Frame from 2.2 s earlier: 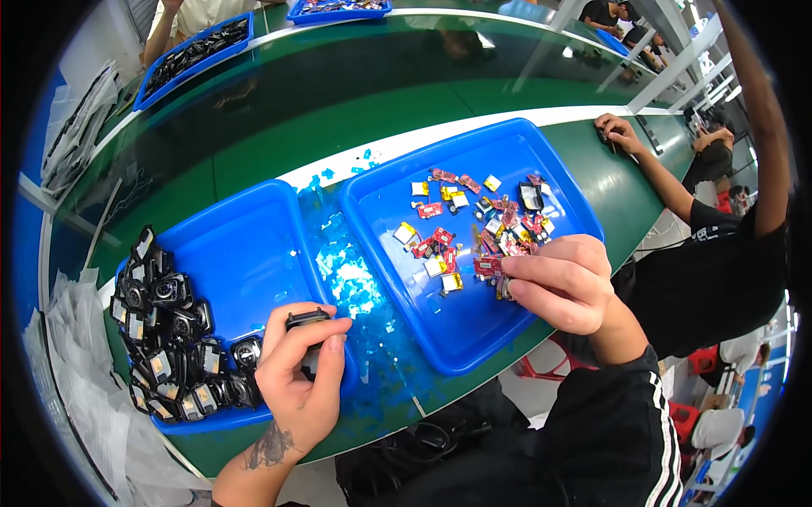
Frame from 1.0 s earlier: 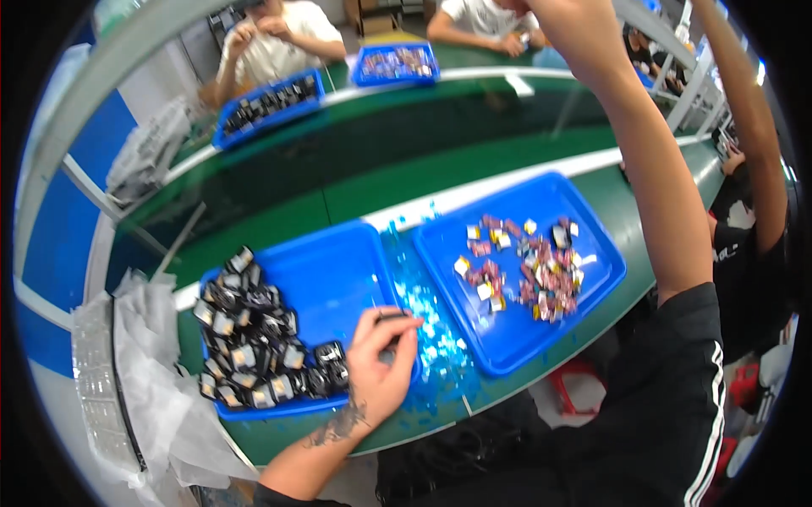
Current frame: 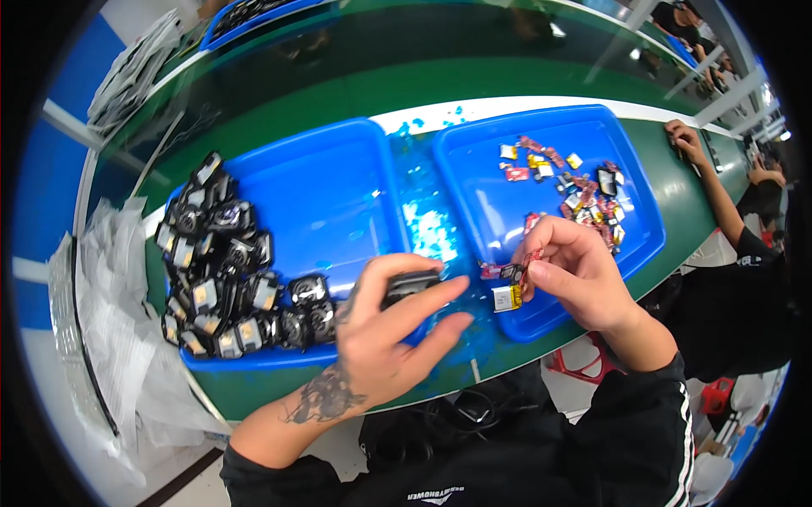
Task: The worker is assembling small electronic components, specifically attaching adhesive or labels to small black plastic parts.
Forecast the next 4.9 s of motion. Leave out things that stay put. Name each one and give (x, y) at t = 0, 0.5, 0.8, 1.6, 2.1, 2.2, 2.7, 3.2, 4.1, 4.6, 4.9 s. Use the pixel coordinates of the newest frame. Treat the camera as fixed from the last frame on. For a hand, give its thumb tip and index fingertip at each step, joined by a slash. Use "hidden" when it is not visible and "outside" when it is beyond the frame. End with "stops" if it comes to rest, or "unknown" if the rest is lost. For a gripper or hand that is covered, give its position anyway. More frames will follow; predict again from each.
black watch case: (410, 286) (412, 269) (404, 256) (391, 261) (407, 260) (427, 263) (430, 249) (447, 251) (460, 280) (434, 245) (445, 259)
red circuit board with battery: (506, 280) (459, 294) (448, 289) (444, 278) (443, 290) (459, 289) (423, 320) (438, 317) (450, 339) (447, 312) (461, 302)
left hand: (455, 316)/(457, 282) (445, 294)/(447, 283) (436, 276)/(439, 271) (429, 280)/(431, 269) (430, 281)/(443, 259) (424, 279)/(436, 229) (419, 272)/(429, 219) (435, 283)/(440, 235) (432, 299)/(447, 253) (410, 263)/(407, 214) (439, 297)/(459, 263)
right hand: (533, 271)/(528, 268) (470, 300)/(471, 274) (494, 290)/(501, 280) (553, 302)/(561, 303) (460, 283)/(459, 268) (480, 267)/(482, 252) (447, 273)/(450, 256) (452, 279)/(456, 267) (448, 287)/(497, 269) (441, 295)/(449, 269) (470, 290)/(475, 256)

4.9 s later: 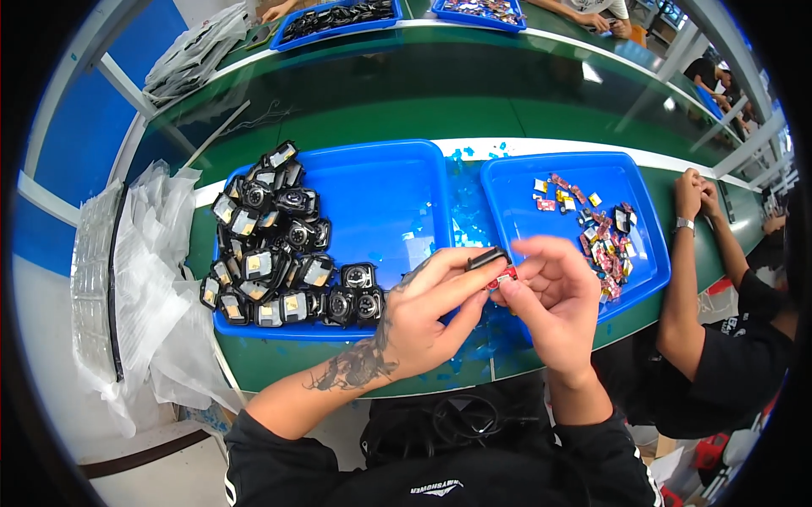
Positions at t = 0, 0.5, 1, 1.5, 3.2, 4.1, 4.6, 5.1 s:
black watch case: (486, 259) (483, 277) (500, 298) (493, 272) (588, 121) stops
red circuit board with battery: (504, 278) (499, 298) (499, 284) (505, 279) (598, 119) stops
red circuit board with battery: hidden hidden hidden hidden (561, 252) (553, 260) (523, 243) (523, 243)
left hand: (477, 288)/(498, 261) (479, 295)/(493, 277) (493, 301)/(501, 292) (488, 301)/(496, 262) (475, 316)/(501, 289) (484, 322)/(498, 307) (478, 322)/(495, 308) (476, 321)/(495, 305)
right hand: (504, 283)/(511, 256) (511, 295)/(511, 283) (515, 299)/(515, 284) (513, 293)/(536, 253) (548, 301)/(547, 283) (565, 257)/(566, 250) (610, 254)/(611, 234) (602, 286)/(608, 268)

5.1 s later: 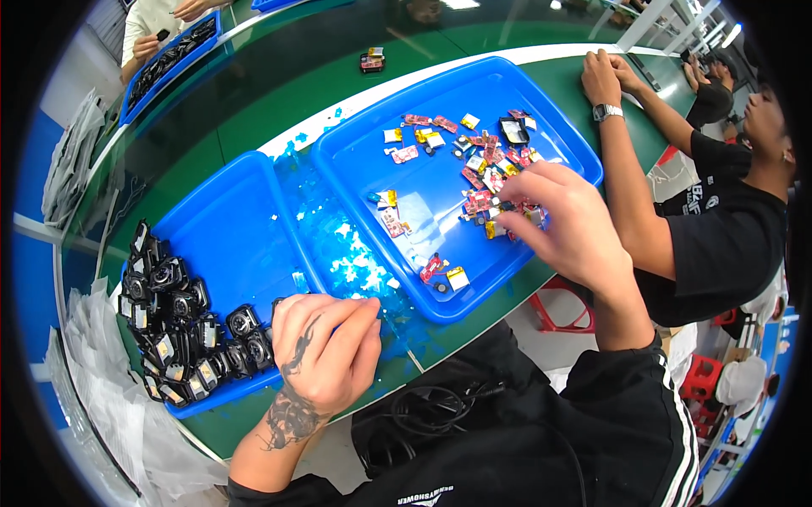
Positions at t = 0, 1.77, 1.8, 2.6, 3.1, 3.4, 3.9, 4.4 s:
black watch case: hidden (230, 289) (234, 296) (321, 329) (314, 317) (309, 317) (299, 275) (327, 269)
red circuit board with battery: (500, 215) (453, 239) (446, 240) (358, 305) (348, 279) (358, 282) (445, 289) (351, 301)
left hand: (368, 323)/(373, 303) (250, 300)/(233, 287) (255, 302)/(237, 291) (359, 317)/(351, 311) (350, 297)/(348, 293) (353, 303)/(359, 294) (290, 265)/(304, 228) (322, 273)/(300, 239)
right hand: (513, 220)/(512, 196) (466, 228)/(461, 215) (461, 230)/(456, 218) (377, 303)/(378, 293) (385, 314)/(376, 308) (380, 278)/(345, 254) (439, 264)/(421, 240) (372, 291)/(356, 278)

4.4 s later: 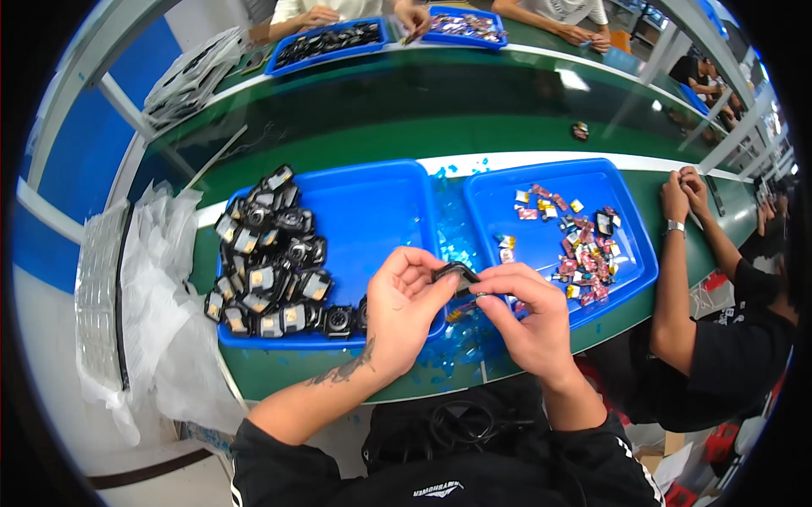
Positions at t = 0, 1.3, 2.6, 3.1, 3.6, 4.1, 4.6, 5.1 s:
black watch case: (455, 276) (480, 281) (474, 287) (479, 300) (477, 286) (477, 268) (451, 130) (477, 134)
red circuit board with battery: (464, 305) (479, 321) (481, 321) (491, 319) (489, 291) (481, 264) (450, 127) (484, 133)
left hand: (451, 277)/(440, 247) (466, 306)/(474, 265) (462, 311)/(483, 289) (467, 328)/(477, 309) (475, 317)/(479, 284) (459, 296)/(449, 244) (495, 331)/(525, 317) (504, 359)/(543, 364)
right hand: (482, 303)/(477, 289) (487, 301)/(488, 293) (497, 310)/(494, 294) (504, 312)/(505, 301) (491, 304)/(512, 288) (479, 291)/(484, 256) (451, 139)/(458, 131) (301, 183)/(300, 149)

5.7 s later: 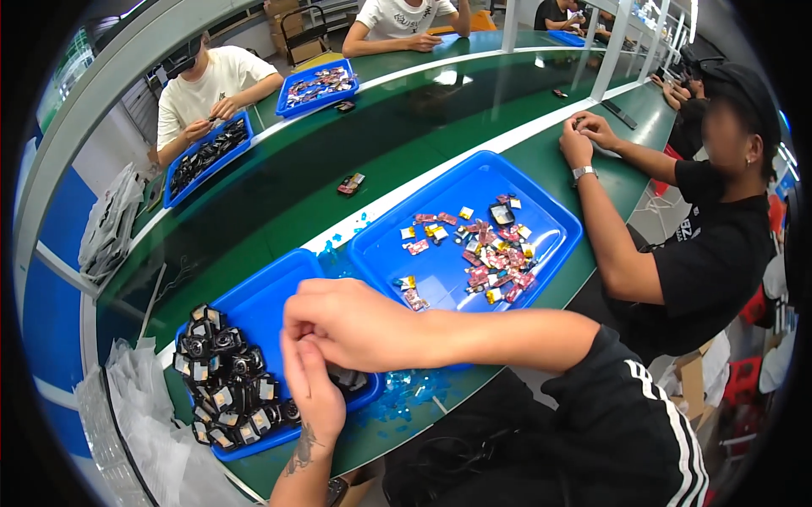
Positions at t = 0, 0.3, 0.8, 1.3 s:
black watch case: (342, 362) (445, 392) hidden hidden
left hand: (300, 342)/(305, 317) (362, 334)/(358, 309) (402, 362)/(403, 359) (352, 452)/(348, 450)
right hand: (303, 344)/(291, 335) (404, 275)/(401, 262) (441, 402)/(432, 383) (407, 433)/(387, 425)

